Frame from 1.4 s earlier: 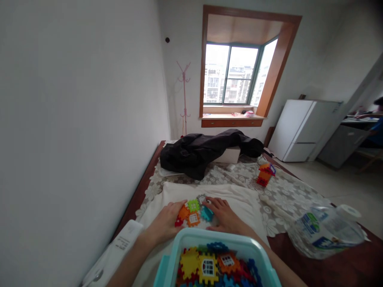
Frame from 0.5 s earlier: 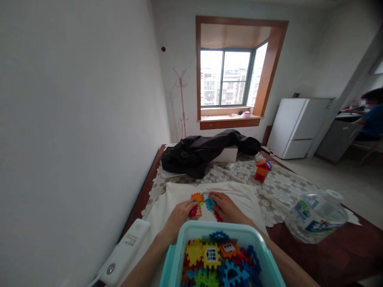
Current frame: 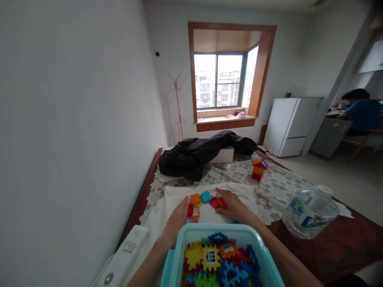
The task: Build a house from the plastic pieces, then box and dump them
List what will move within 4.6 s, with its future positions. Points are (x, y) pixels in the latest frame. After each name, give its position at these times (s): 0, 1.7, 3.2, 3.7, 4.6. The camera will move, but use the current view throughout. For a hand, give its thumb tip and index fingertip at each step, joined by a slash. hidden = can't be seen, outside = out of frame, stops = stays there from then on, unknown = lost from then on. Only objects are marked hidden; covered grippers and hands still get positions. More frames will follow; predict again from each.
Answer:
bunch of orange, green and red plastic pieces: (194, 207) (201, 207) (191, 201) (187, 204) (173, 211)
bunch of turquoise, gray and green plastic pieces: (208, 198) (209, 204) (216, 202) (220, 198) (216, 204)
left hand: (194, 220)/(192, 199) (201, 212)/(205, 199) (200, 201)/(198, 194) (192, 195)/(193, 188) (167, 190)/(177, 196)
right hand: (219, 213)/(215, 190) (213, 212)/(205, 203) (210, 208)/(214, 205) (214, 204)/(217, 201) (210, 211)/(215, 208)

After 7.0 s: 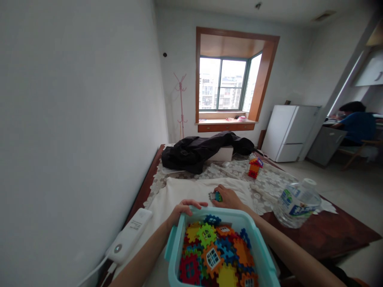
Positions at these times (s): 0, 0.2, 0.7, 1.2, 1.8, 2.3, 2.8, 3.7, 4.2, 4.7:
teal plastic storage box: (218, 252) (218, 252) (219, 254) (220, 252) (218, 244) (218, 239) (217, 233) (207, 207) (203, 201) (202, 186)
bunch of turquoise, gray and green plastic pieces: (216, 196) (215, 197) (215, 196) (195, 255) hidden hidden hidden hidden hidden hidden
red plastic piece: hidden hidden hidden (223, 203) (233, 187) (230, 213) hidden hidden hidden hidden
pile of colorful plastic pieces: (217, 254) (217, 254) (217, 254) (217, 254) (217, 235) (216, 226) (212, 216) (209, 218) (207, 219) hidden
left hand: (188, 217)/(200, 208) (188, 216)/(200, 208) (189, 216)/(199, 207) (190, 214)/(195, 210) (192, 206)/(194, 203) (192, 203)/(195, 200) (190, 203)/(192, 199) (175, 187)/(183, 187) (179, 184)/(183, 191) (182, 178)/(182, 177)
right hand: (215, 200)/(214, 193) (213, 201)/(211, 194) (209, 217)/(200, 196) (221, 202)/(216, 194) (231, 180)/(228, 175) (227, 206)/(225, 206) (233, 207)/(234, 202) (230, 190)/(224, 197) (228, 185)/(225, 194) (223, 183)/(219, 187)

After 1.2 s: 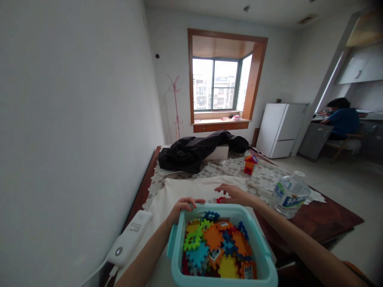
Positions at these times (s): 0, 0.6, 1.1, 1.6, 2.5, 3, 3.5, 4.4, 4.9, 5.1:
teal plastic storage box: (220, 247) (218, 240) (217, 235) (216, 229) (206, 205) (201, 200) (199, 186) (201, 180) (199, 176) (201, 177)
red plastic piece: (221, 200) (229, 184) (228, 209) hidden hidden hidden hidden hidden hidden hidden
pile of colorful plastic pieces: (218, 248) (216, 231) (215, 222) (211, 213) (210, 215) (208, 216) hidden hidden (208, 184) (208, 184)
left hand: (189, 212)/(195, 208) (191, 204)/(193, 202) (191, 202)/(194, 199) (190, 202)/(191, 198) (174, 187)/(182, 187) (177, 184)/(182, 191) (180, 178)/(180, 177) (188, 187)/(183, 173) (185, 189)/(179, 173) (187, 187)/(180, 172)
right hand: (219, 199)/(214, 192) (228, 177)/(225, 173) (225, 202)/(223, 203) (231, 203)/(232, 198) (227, 187)/(222, 194) (225, 183)/(223, 192) (220, 181)/(217, 185) (223, 180)/(219, 177) (218, 192)/(221, 172) (218, 190)/(218, 173)

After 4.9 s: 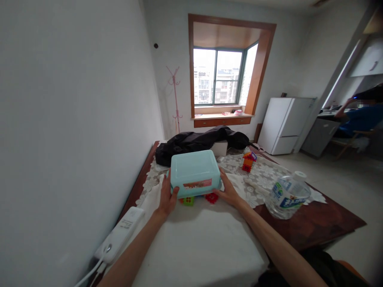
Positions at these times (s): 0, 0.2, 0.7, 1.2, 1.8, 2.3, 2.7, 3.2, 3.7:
teal plastic storage box: (195, 173) (197, 174) (194, 175) (194, 187) (198, 222) (206, 236) (207, 238) stops
left hand: (177, 187)/(172, 170) (180, 185)/(174, 169) (166, 179)/(167, 169) (158, 173)/(166, 174) (175, 190)/(184, 177) (182, 206)/(196, 190) unknown
right hand: (213, 190)/(216, 170) (213, 188)/(214, 170) (213, 187)/(214, 170) (218, 188)/(218, 171) (222, 189)/(216, 186) unknown

